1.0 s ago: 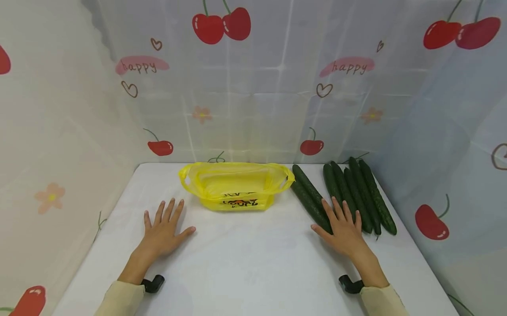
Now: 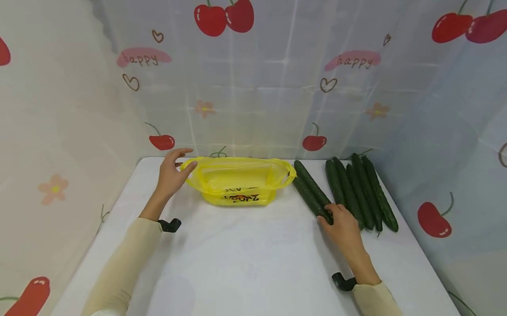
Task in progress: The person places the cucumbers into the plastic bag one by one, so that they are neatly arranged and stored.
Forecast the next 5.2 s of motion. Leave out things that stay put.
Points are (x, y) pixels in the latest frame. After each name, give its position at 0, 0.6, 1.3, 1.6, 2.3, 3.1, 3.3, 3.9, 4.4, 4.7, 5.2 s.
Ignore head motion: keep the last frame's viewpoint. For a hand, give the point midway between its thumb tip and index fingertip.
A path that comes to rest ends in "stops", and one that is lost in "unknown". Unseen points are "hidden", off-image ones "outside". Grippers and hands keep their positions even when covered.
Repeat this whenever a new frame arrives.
long slender cucumber: (311, 199) (311, 200) (313, 200) (317, 200) (331, 193) (305, 181) (295, 179) (264, 180) (243, 176) stops
left hand: (197, 157) (204, 160) (204, 169) (203, 173) (201, 171) (204, 172) (204, 172) (207, 171) (212, 172) stops
right hand: (325, 213) (323, 214) (330, 213) (331, 214) (350, 208) (328, 191) (319, 188) (287, 180) (263, 176) (262, 179) (266, 180)

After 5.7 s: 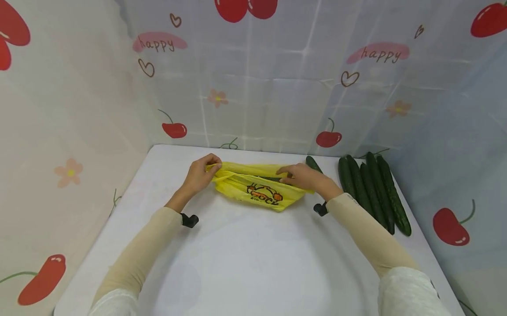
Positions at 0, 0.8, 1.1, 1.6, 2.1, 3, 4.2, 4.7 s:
dark green cucumber: (314, 165) (314, 165) (314, 165) (330, 191) (329, 188) (320, 168) (269, 178) (255, 180)
right hand: (281, 178) (293, 178) (331, 176) (334, 193) (336, 190) (335, 177) (291, 181) (271, 181)

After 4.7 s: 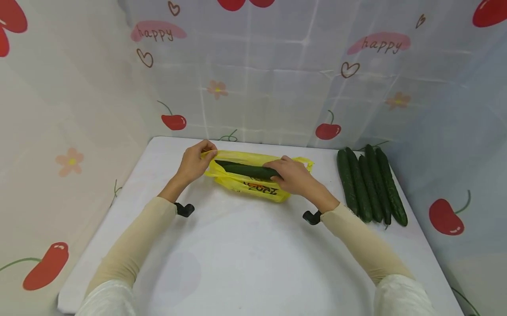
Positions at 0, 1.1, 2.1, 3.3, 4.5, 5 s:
dark green cucumber: (254, 172) (246, 175) (261, 177) (264, 180) hidden hidden
right hand: (270, 173) (259, 176) (284, 181) (294, 168) (354, 190) (349, 193)

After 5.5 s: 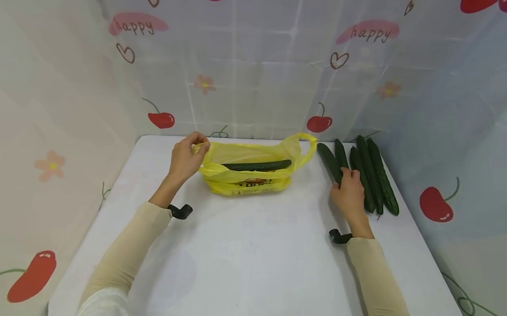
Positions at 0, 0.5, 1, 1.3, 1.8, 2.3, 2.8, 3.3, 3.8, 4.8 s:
thick dark green cucumber: (334, 169) (344, 159) (348, 145) (335, 142) (295, 149) (260, 165) (244, 165) (242, 163) (244, 171) hidden
right hand: (343, 176) (354, 169) (359, 159) (352, 157) (315, 155) (280, 162) (260, 162) (256, 160) (261, 167) (347, 167)

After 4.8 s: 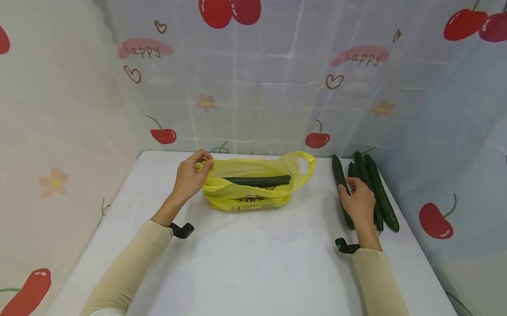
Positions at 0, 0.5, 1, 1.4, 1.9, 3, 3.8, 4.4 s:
dark green cucumber: (342, 188) (345, 189) (343, 188) (342, 182) (342, 169) (292, 172) (248, 172) (243, 171)
right hand: (345, 181) (347, 191) (347, 191) (348, 190) (350, 182) (314, 182) (264, 173) (262, 172)

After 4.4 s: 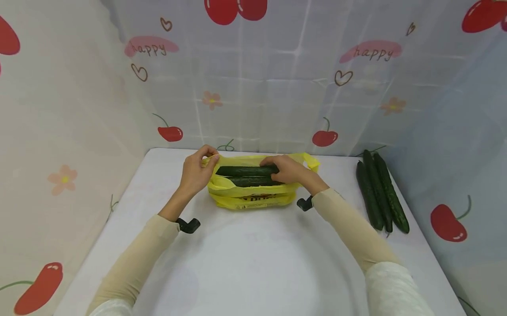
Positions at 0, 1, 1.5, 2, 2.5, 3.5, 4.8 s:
yellow plastic bag: (254, 183) (255, 182) (262, 183) (264, 179) stops
dark green cucumber: (369, 196) (369, 196) (369, 196) (369, 196) (365, 187) (363, 188) (309, 141)
right hand: (268, 171) (293, 170) (297, 175) (305, 174) (370, 192) (374, 197) (332, 148)

